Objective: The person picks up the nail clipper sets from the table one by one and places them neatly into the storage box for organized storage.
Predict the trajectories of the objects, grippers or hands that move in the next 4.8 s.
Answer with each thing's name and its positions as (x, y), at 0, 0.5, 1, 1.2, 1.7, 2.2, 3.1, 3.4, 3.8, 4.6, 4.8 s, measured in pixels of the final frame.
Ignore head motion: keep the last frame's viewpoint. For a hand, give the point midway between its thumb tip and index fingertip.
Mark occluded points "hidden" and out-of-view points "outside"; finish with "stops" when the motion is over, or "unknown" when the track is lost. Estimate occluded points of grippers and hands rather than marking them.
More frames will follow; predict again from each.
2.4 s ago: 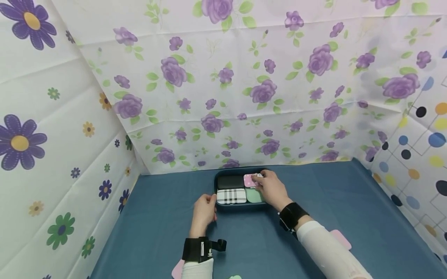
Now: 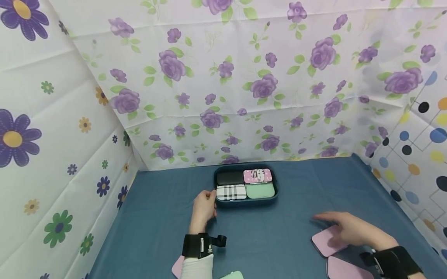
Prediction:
plain pink nail clipper case: (329, 241) (330, 242) (328, 233) (328, 233) (326, 233) (325, 231) (321, 225) (310, 213) (291, 197) (266, 186) (263, 185)
right hand: (315, 228) (320, 240) (317, 233) (317, 232) (317, 233) (317, 232) (312, 226) (301, 214) (284, 196) (261, 187) (258, 186)

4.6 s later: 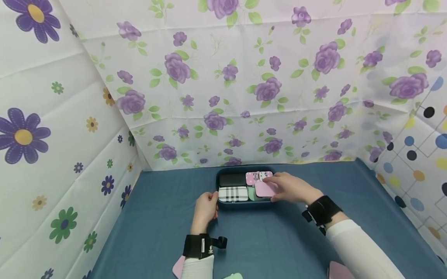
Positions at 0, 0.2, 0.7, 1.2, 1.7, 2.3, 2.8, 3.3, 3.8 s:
plain pink nail clipper case: (268, 188) (265, 188) (262, 190) (260, 193) stops
right hand: (263, 189) (260, 188) (257, 190) (256, 191) (256, 192) (258, 192) (258, 191) (269, 201) (307, 221)

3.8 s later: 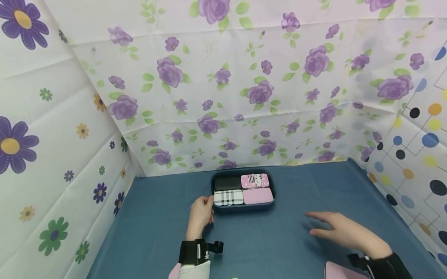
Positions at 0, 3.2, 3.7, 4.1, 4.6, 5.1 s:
plain pink nail clipper case: (344, 272) hidden hidden hidden (287, 214) (254, 186)

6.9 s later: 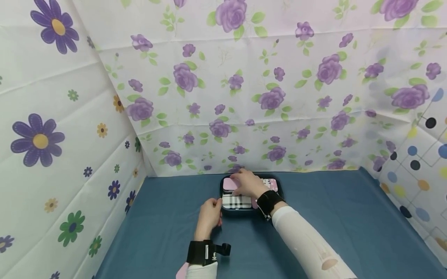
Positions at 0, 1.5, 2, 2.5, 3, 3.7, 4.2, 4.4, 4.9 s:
left hand: (219, 201) (220, 202) (220, 202) (219, 201) (225, 199) (244, 272) outside outside outside
right hand: (228, 184) (256, 175) (283, 189) (279, 199) stops

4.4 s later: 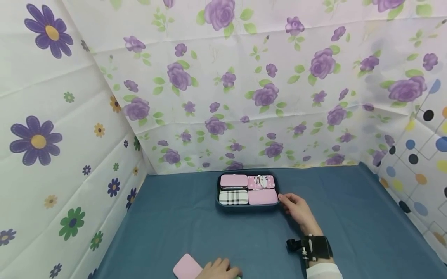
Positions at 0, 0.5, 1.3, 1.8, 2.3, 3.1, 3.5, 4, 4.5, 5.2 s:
mint green nail clipper case: (238, 277) (236, 278) (237, 276) (238, 269) (242, 247) (251, 223) (251, 213) (256, 191) (261, 180) (267, 179)
left hand: outside (233, 278) (237, 276) (243, 266) (245, 247) (253, 219) (253, 210) (256, 190) (258, 178) (266, 177)

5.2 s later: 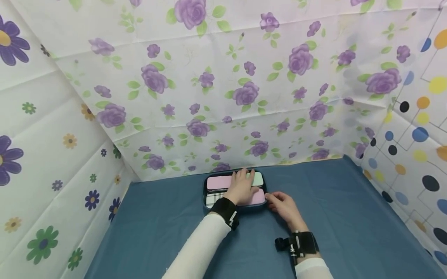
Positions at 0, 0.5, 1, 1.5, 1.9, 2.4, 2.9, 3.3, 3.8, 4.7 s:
left hand: (252, 177) (253, 176) (252, 177) (242, 184) (227, 192) (206, 223) (196, 253) (197, 274) outside (190, 275)

